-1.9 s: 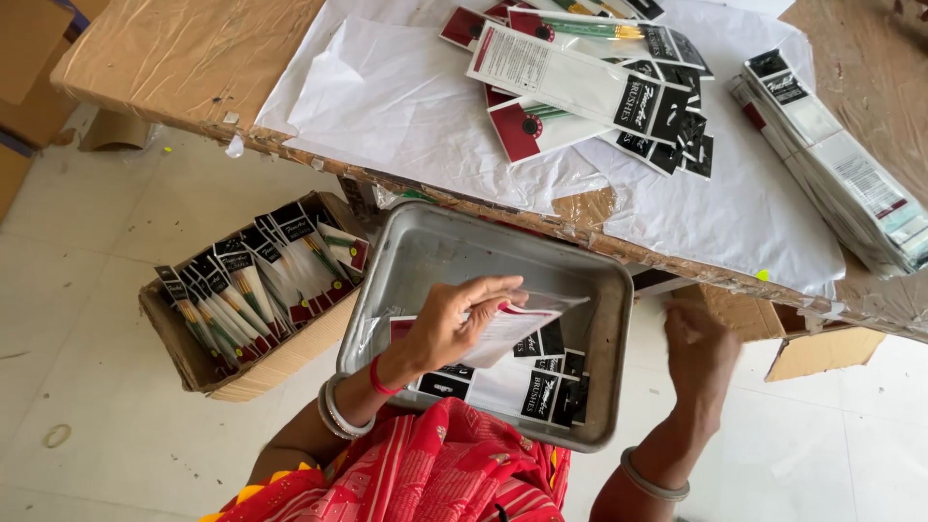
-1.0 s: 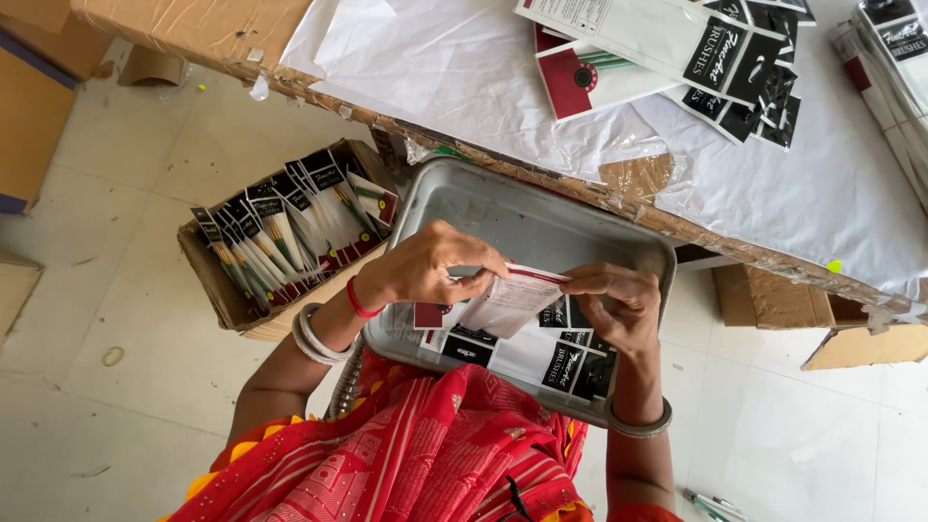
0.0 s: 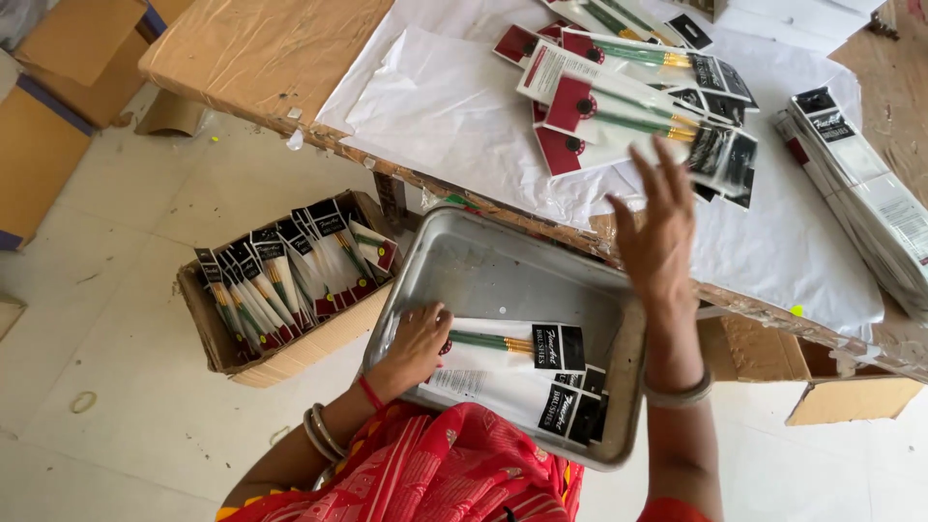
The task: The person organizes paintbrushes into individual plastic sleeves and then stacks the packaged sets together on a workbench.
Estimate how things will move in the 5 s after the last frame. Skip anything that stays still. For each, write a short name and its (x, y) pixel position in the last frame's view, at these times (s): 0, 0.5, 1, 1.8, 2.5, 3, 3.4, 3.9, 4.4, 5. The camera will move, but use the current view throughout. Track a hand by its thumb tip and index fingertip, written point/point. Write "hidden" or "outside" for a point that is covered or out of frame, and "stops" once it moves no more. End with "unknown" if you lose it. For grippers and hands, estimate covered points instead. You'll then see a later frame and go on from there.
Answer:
paintbrush set in plastic sleeve: (645, 123) (621, 166) stops
paintbrush set in plastic sleeve: (508, 345) (494, 350) (488, 356) (526, 352) (523, 358) (536, 356) (528, 350) (501, 366) (487, 374) (555, 282)
left hand: (436, 360)/(444, 314) (436, 352)/(438, 328) (420, 342)/(429, 314) (518, 352)/(531, 316) (525, 307)/(542, 289) (547, 331)/(561, 312) (526, 337)/(544, 313) (500, 343)/(503, 334) (479, 349)/(486, 342) (445, 370)/(452, 362)
right hand: (604, 201)/(622, 161) (490, 382)/(489, 338) (489, 369)/(491, 329) (507, 392)/(508, 386) (524, 368)/(528, 349) (555, 327)/(562, 305) (676, 316)/(674, 310) (553, 349)/(556, 343) (541, 364)/(540, 355) (623, 346)/(634, 333)

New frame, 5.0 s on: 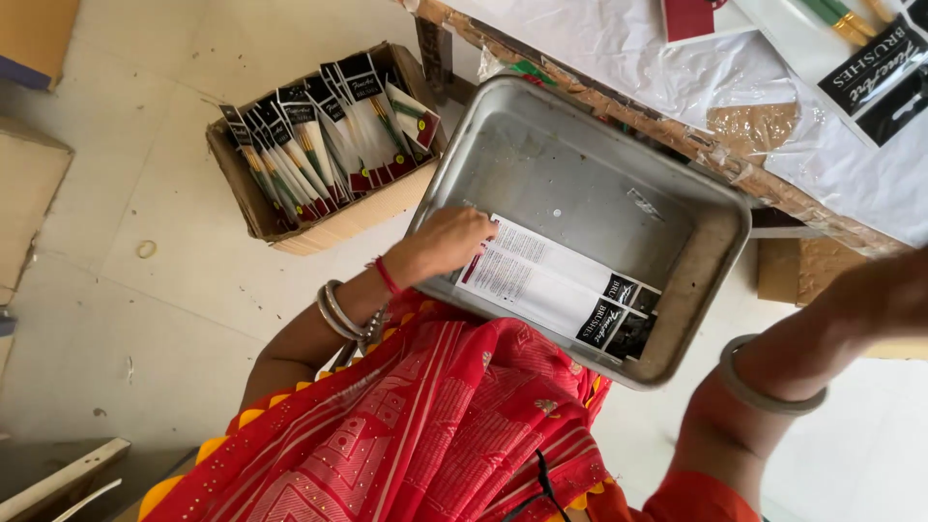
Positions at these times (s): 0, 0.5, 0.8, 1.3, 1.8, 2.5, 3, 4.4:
paintbrush set in plastic sleeve: (661, 154) (786, 38) stops
paintbrush set in plastic sleeve: (548, 283) (488, 273) (549, 266) (636, 271) (610, 268) (543, 246) (530, 239) (828, 10)
paintbrush set in plastic sleeve: hidden hidden hidden (562, 296) (562, 296) (562, 296) (562, 296) (577, 261)
left hand: (483, 238)/(492, 231) (522, 253)/(528, 217) (561, 232)/(589, 201) (616, 249)/(644, 228) (571, 239)/(608, 192) (518, 227)/(537, 226) (517, 223)/(519, 206) (566, 229)/(581, 221)
right hand: (732, 245)/(755, 230) (526, 279)/(524, 245) (559, 263)/(591, 218) (626, 244)/(642, 209) (693, 267)/(686, 247) (609, 238)/(605, 237) (583, 236)/(592, 230) (553, 270)/(566, 250)

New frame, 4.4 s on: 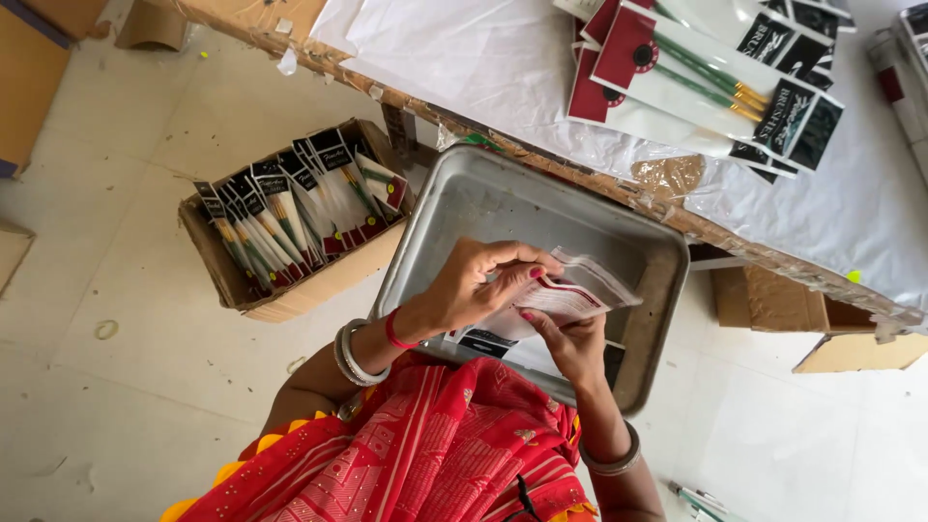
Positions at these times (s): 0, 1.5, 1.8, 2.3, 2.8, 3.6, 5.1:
paintbrush set in plastic sleeve: (551, 302) (521, 295) (515, 301) (524, 287) (760, 37) outside outside
paintbrush set in plastic sleeve: (534, 355) (534, 355) (534, 355) (534, 355) (536, 320) (552, 271) (526, 289)
left hand: (537, 273)/(550, 264) (520, 276)/(527, 262) (495, 286)/(514, 284) (502, 269)/(499, 265) (445, 279)/(469, 252) (552, 254)/(565, 244) (522, 244)/(530, 234)
right hand: (532, 311)/(542, 290) (577, 273)/(582, 271) (583, 291)/(576, 290) (547, 290)/(560, 262) (678, 134)/(721, 74) (589, 281)/(635, 248) (594, 246)/(600, 245)

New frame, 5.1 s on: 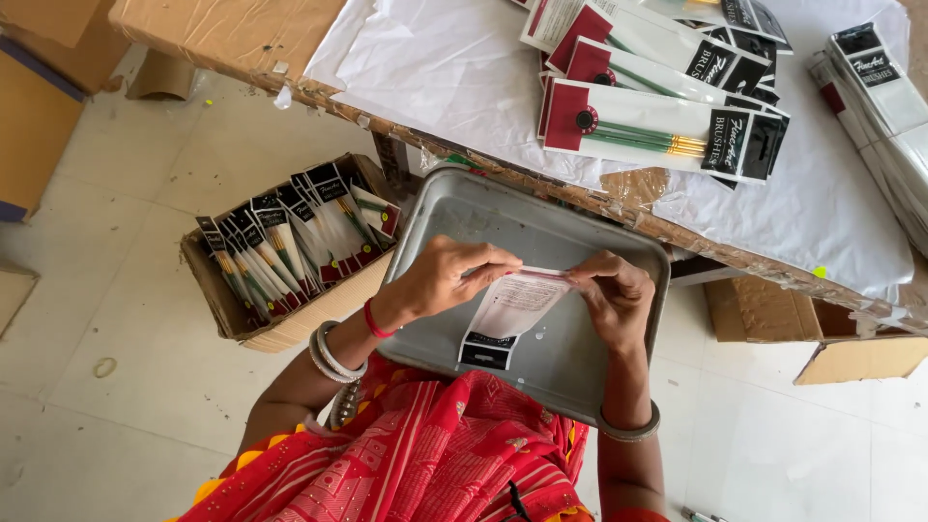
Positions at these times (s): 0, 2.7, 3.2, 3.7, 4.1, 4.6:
paintbrush set in plastic sleeve: (510, 312) outside stops
steel tray: (525, 290) hidden outside outside stops
dark-framed eyeglasses: hidden hidden hidden hidden (776, 250) outside
left hand: (507, 272)/(513, 262) (318, 388)/(327, 387) unknown

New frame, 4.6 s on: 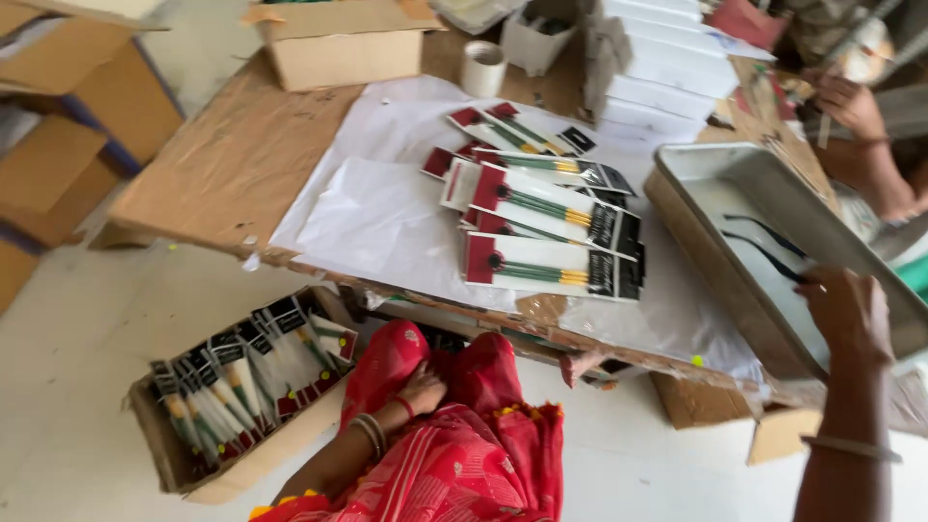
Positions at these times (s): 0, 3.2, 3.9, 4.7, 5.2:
left hand: (438, 394)/(438, 394) (349, 499)/(350, 501) outside outside outside
right hand: (795, 287)/(797, 285) (570, 200)/(552, 171) (396, 235)/(378, 182) unknown

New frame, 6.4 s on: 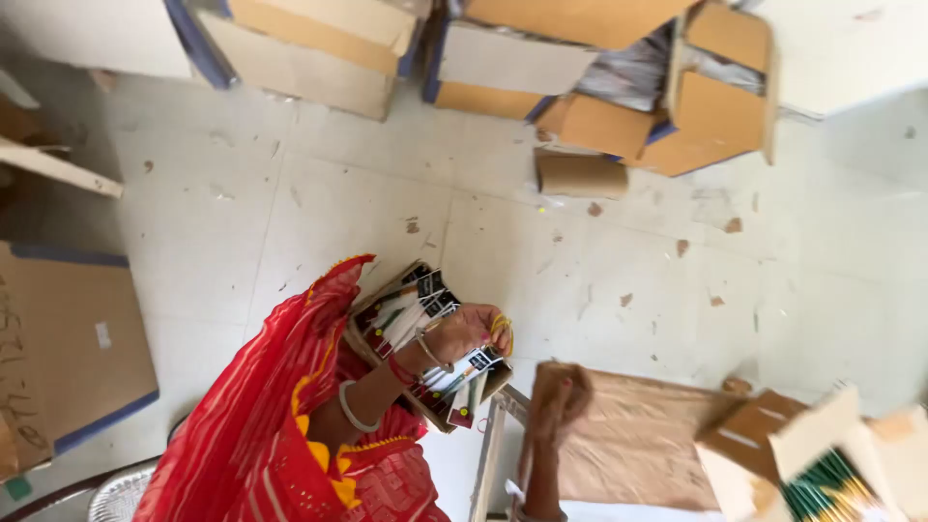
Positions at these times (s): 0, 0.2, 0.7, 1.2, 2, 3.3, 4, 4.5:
paintbrush set in plastic sleeve: hidden hidden outside outside outside (743, 515) outside outside
pile of packaged paintbrush sets: outside outside outside outside outside (796, 496) (789, 506) outside
yellowish rubber band: (500, 325) (642, 383) hidden hidden hidden hidden hidden hidden
yellowish rubber band: (500, 325) (731, 411) (824, 404) (874, 399) hidden outside stops
left hand: (484, 337)/(487, 336) (639, 392)/(637, 389) (733, 378)/(727, 370) (808, 352)/(810, 362) (805, 516)/(831, 516) (823, 468)/(873, 468) (799, 503)/(797, 459) (810, 500)/(779, 476)
right hand: (561, 380)/(559, 366) (642, 393)/(634, 376) (727, 444)/(736, 440) (702, 506)/(699, 492) outside (706, 499)/(691, 488) (754, 514)/(727, 492) (774, 521)/(759, 501)

